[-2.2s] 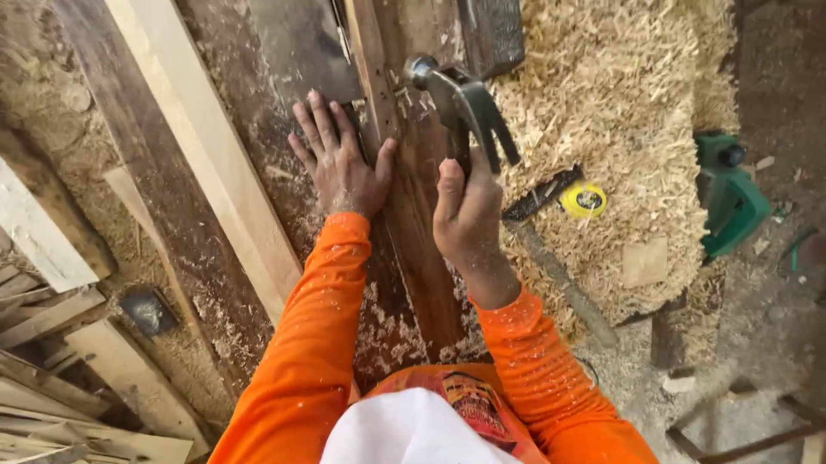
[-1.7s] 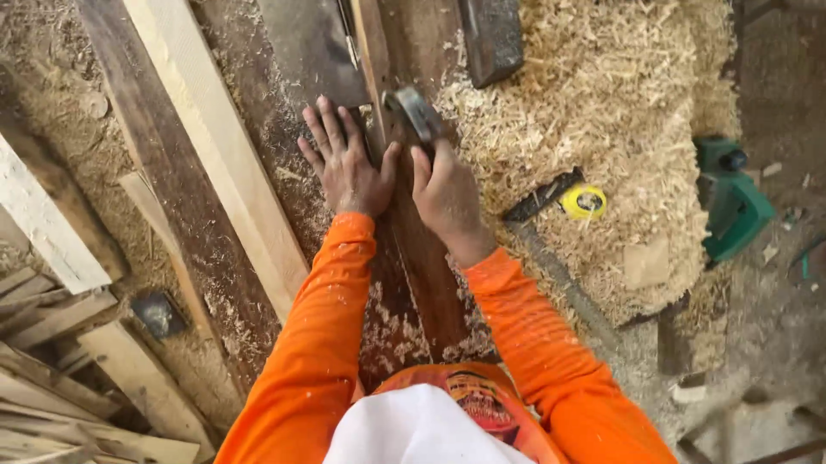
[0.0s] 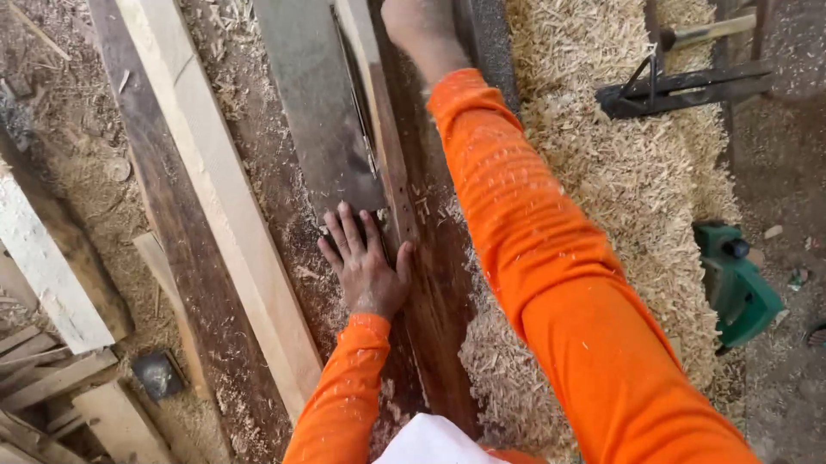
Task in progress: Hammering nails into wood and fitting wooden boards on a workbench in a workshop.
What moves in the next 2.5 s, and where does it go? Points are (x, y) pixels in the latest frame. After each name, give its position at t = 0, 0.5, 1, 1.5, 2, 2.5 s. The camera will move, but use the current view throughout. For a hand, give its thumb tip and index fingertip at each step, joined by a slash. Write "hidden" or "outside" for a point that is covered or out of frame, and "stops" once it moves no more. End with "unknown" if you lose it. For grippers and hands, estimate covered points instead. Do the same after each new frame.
black claw hammer: hidden hidden hidden (642, 309) (639, 405) (639, 405)
long pale wooden board: (213, 180) (213, 180) (213, 180) (213, 180) (305, 238) (277, 257)
left hand: (405, 246)/(356, 215) (406, 238)/(357, 207) (398, 242)/(350, 211) (407, 260)/(356, 227) (351, 371)/(271, 346) (355, 433)/(279, 417)

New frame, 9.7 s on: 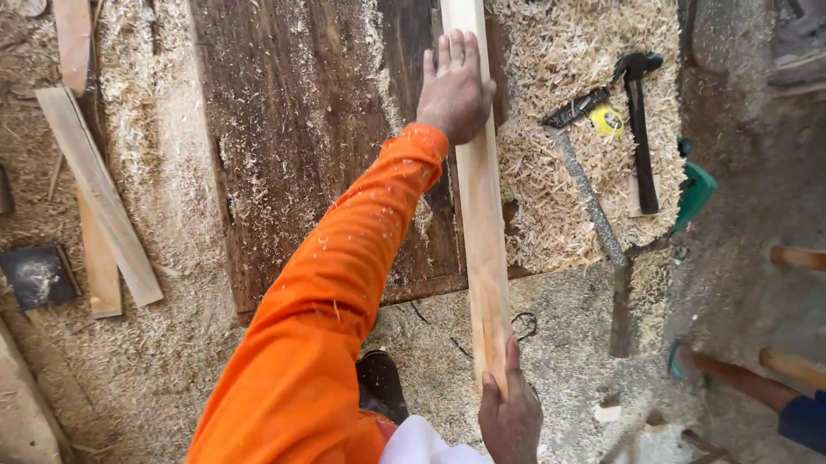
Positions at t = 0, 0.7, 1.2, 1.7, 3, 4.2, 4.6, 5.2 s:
long pale wooden board: (478, 155) (467, 87) (453, 34) outside outside outside outside outside
left hand: (486, 85)/(464, 34) (477, 112)/(473, 59) (476, 104)/(466, 49) (472, 48)/outside outside outside outside (292, 20)/(298, 35)
right hand: (488, 375)/(517, 339) (479, 287)/(511, 242) (469, 210)/(500, 158) (487, 185)/(496, 186) outside outside outside (282, 223)/(286, 224)

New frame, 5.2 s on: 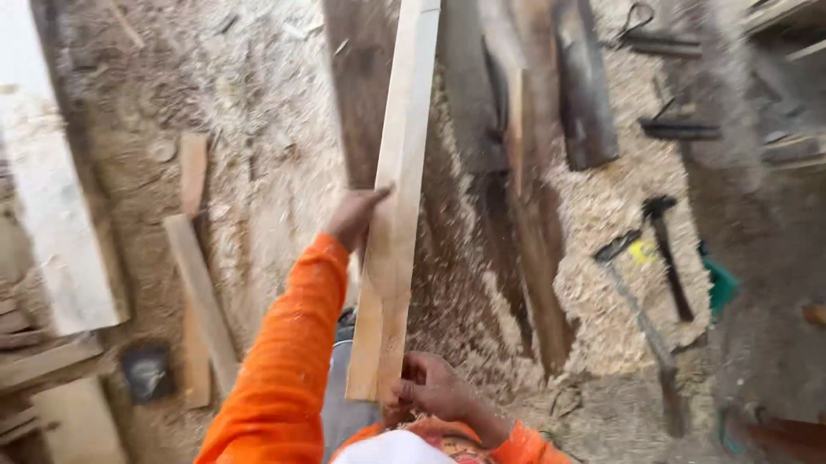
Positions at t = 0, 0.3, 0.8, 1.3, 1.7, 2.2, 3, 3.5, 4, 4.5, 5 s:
long pale wooden board: (401, 168) (350, 163) (381, 298) (521, 303) (562, 300) (576, 287) (584, 266) (581, 240) (563, 253) (571, 268) (554, 185)
left hand: (384, 199)/(381, 202) (319, 315)/(304, 324) outside (503, 281)/(518, 271) (569, 270)/(558, 229) (584, 256)/(561, 219) (569, 233)/(556, 200) (581, 186)/(552, 152) (564, 172)/(535, 139) (583, 228)/(555, 194) (585, 221)/(556, 189)
right hand: (396, 389)/(390, 380) (407, 309)/(405, 281) (446, 233)/(444, 233) outside/(607, 449) outside outside outside/(589, 453) (597, 449)/(603, 409) (586, 382)/(603, 345) (583, 349)/(604, 310) (568, 280)/(588, 245)

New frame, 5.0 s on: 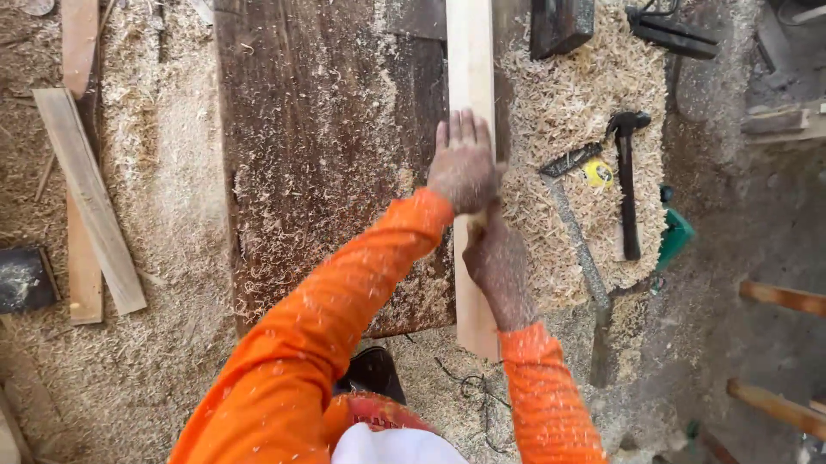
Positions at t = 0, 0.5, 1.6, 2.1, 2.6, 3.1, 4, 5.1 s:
long pale wooden board: (471, 103) (467, 59) (465, 44) (463, 42) (457, 36) (455, 19) (458, 2) hidden
left hand: (503, 154)/(476, 112) (480, 92)/(472, 69) (489, 93)/(471, 53) (487, 104)/(459, 63) (274, 32)/outside (281, 38)/(225, 5) (286, 27)/outside (290, 10)/outside
right hand: (474, 228)/(501, 185) (472, 173)/(485, 151) (490, 242)/(496, 254) (481, 166)/(497, 194) (476, 108)/(483, 121) (480, 43)/(483, 54) outside unknown

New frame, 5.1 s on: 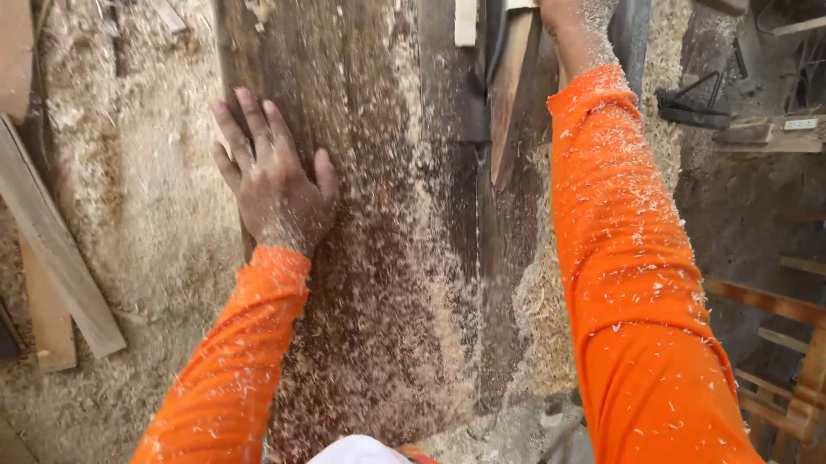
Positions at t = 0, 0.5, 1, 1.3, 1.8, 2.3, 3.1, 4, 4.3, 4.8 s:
long pale wooden board: hidden hidden hidden outside (393, 153) (482, 226) (369, 228) (398, 315) (444, 374) (473, 440)
thin pale wood strip: (466, 21) (466, 21) (466, 21) (466, 21) (466, 21) (336, 60) (2, 162) hidden hidden hidden
left hand: (316, 154)/(260, 102) (311, 158)/(258, 108) (312, 160)/(272, 113) (313, 175)/(282, 133) (362, 191)/(370, 147) (336, 136)/(350, 116) (94, 374)/(91, 359) (306, 423)/(295, 399) outside/(408, 436) outside

